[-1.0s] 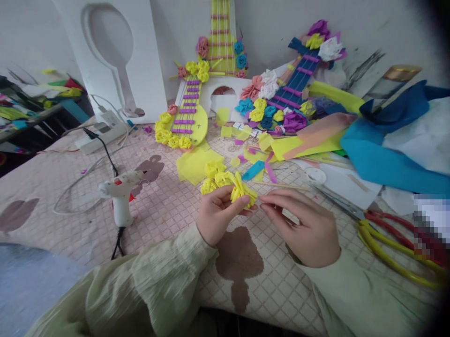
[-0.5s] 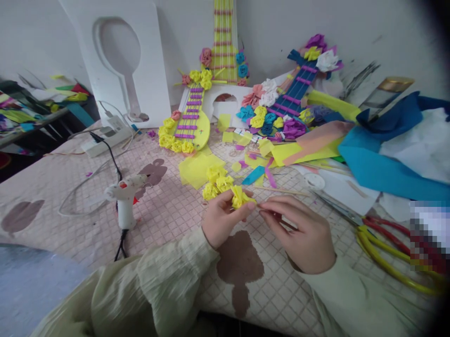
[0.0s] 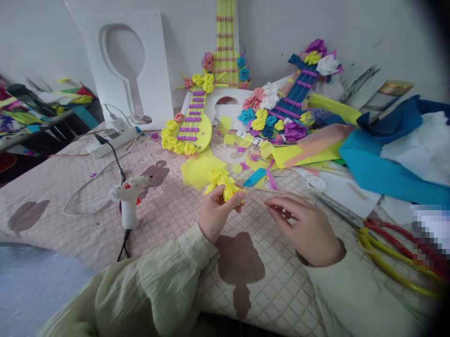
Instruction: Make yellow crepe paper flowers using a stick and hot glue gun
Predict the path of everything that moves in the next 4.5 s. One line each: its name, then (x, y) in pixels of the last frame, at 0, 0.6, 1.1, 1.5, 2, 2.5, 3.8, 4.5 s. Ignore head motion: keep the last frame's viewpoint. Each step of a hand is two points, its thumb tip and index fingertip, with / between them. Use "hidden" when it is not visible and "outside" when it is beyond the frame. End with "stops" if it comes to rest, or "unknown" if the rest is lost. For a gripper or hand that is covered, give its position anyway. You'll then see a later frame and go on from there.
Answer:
yellow crepe paper flower in progress: (233, 193) (252, 216) (254, 217) (266, 251) (261, 238) (257, 234) (252, 237) (236, 226)
thin wooden stick: (283, 213) (312, 279) stops
left hand: (244, 193)/(243, 194) (262, 224)/(264, 208) (261, 226)/(261, 202) (268, 253)/(277, 245) (259, 238)/(266, 232) (258, 239)/(266, 231) (266, 259)/(269, 245) (250, 242)/(249, 218)
right hand: (271, 208)/(264, 207) (262, 203)/(261, 206) (256, 185)/(258, 190) (343, 102)/(359, 111) (260, 202)/(262, 214) (273, 179)/(273, 183) (331, 154)/(345, 174) (299, 206)/(292, 215)

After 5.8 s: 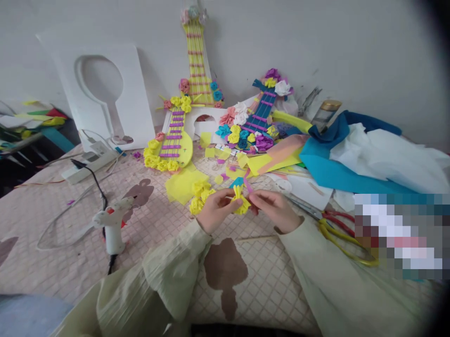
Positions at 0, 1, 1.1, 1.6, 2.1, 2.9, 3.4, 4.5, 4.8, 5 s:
yellow crepe paper flower in progress: (240, 201) (233, 203) (234, 204) (237, 209) (240, 210) (243, 220) (241, 237) (242, 248) stops
thin wooden stick: (261, 236) (260, 207) (256, 200) (267, 222) stops
left hand: (246, 202)/(245, 199) (234, 199)/(230, 197) (237, 202)/(233, 199) (241, 207)/(238, 204) (242, 213)/(243, 201) (247, 222)/(246, 208) (245, 243)/(252, 237) (103, 165)/(117, 172) (152, 171)/(133, 162) (148, 169)/(136, 152)
right hand: (249, 198)/(247, 204) (252, 209)/(255, 217) (252, 202)/(257, 214) (276, 184)/(270, 178) (255, 204)/(252, 202) (267, 188)/(265, 197) (279, 182)/(240, 193) (260, 197)/(254, 198) (240, 243)/(241, 230) (242, 248)/(242, 243)

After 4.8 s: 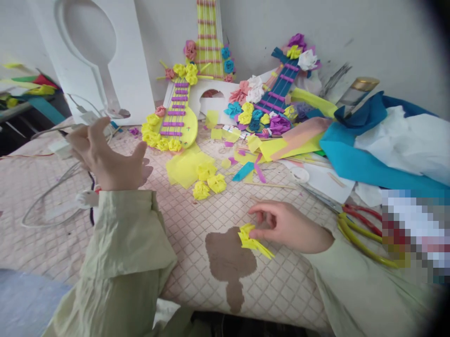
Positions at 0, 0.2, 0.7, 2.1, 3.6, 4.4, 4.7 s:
yellow crepe paper flower in progress: (250, 239) (249, 239) (247, 231) (247, 217) (253, 207) (250, 213) (249, 215)
left hand: (149, 146)/(125, 132) (144, 142)/(127, 116) (187, 156)/(189, 148) (207, 180)/(205, 186) (262, 215)/(258, 203) (249, 203)/(253, 192) (249, 203)/(252, 196)
right hand: (250, 233)/(249, 219) (251, 239)/(251, 233) (252, 234)/(242, 224) (251, 221)/(241, 208) (260, 204)/(256, 194) (259, 206)/(258, 203) (254, 210)/(254, 197)

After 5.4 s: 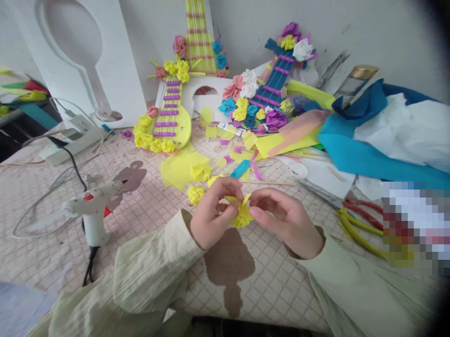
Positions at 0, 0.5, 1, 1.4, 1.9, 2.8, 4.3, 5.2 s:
yellow crepe paper flower in progress: (242, 213) (241, 217) (242, 213) (245, 215) (247, 215) (251, 208) (263, 240) (257, 221)
left hand: (237, 203)/(241, 190) (238, 207)/(244, 191) (246, 212)/(252, 196) (252, 229)/(256, 199) (254, 230)/(246, 217) (250, 215)/(251, 215) (258, 253)/(258, 248) (252, 234)/(253, 230)
right hand: (251, 210)/(251, 204) (318, 160)/(314, 166) (245, 214)/(244, 200) (253, 207)/(252, 205) (254, 207)/(254, 210) (254, 208)/(257, 202) (261, 259)/(267, 241) (260, 230)/(259, 228)

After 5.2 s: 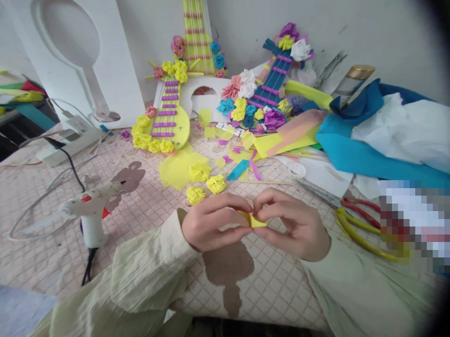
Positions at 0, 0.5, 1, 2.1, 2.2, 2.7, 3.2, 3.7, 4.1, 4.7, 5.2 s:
yellow crepe paper flower in progress: (255, 221) (256, 227) (255, 228) (248, 211) (247, 210) (244, 208) (243, 207) (242, 207) (240, 200) (237, 199) (239, 210)
thin wooden stick: hidden hidden hidden hidden hidden hidden hidden hidden (269, 197) (267, 188) (258, 203)
left hand: (251, 234)/(251, 230) (255, 228)/(248, 225) (254, 226)/(245, 225) (253, 224)/(243, 219) (252, 222)/(241, 219) (250, 214)/(241, 203) (252, 213)/(241, 215) (249, 210)/(241, 213) (244, 201)/(238, 199) (241, 199)/(239, 201) (246, 206)/(248, 207)
right hand: (259, 230)/(257, 227) (260, 222)/(261, 224) (258, 217)/(258, 222) (253, 211)/(250, 193) (252, 210)/(251, 194) (255, 207)/(253, 191) (253, 208)/(253, 194) (250, 206)/(251, 196) (258, 202)/(261, 199) (271, 194)/(265, 195) (262, 205)/(246, 196)

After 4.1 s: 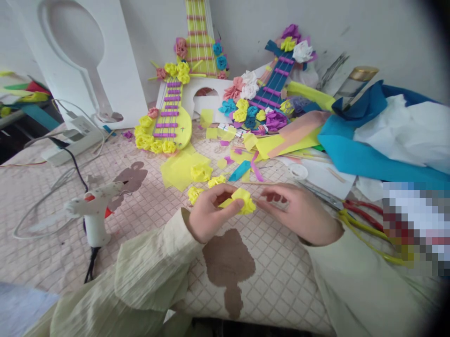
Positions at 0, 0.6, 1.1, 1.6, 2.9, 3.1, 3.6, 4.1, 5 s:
yellow crepe paper flower in progress: (242, 201) (239, 200) (241, 211) (242, 219) stops
thin wooden stick: (271, 198) (269, 189) (260, 204) (263, 210) (273, 212) (270, 208) (258, 208) (256, 205) (269, 209)
left hand: (246, 202)/(240, 200) (243, 200)/(241, 202) (248, 207)/(250, 208) (251, 211)/(253, 212) (251, 213)/(248, 219) (247, 208)/(244, 216) (249, 210)/(249, 214) (249, 208)/(251, 211) (248, 206)/(251, 211)
right hand: (260, 203)/(263, 200) (273, 196)/(267, 197) (264, 206)/(247, 197) (260, 208)/(245, 202) (317, 150)/(315, 169) (290, 172)/(291, 159) (259, 209)/(244, 205) (263, 211)/(244, 209) (258, 210)/(249, 203)

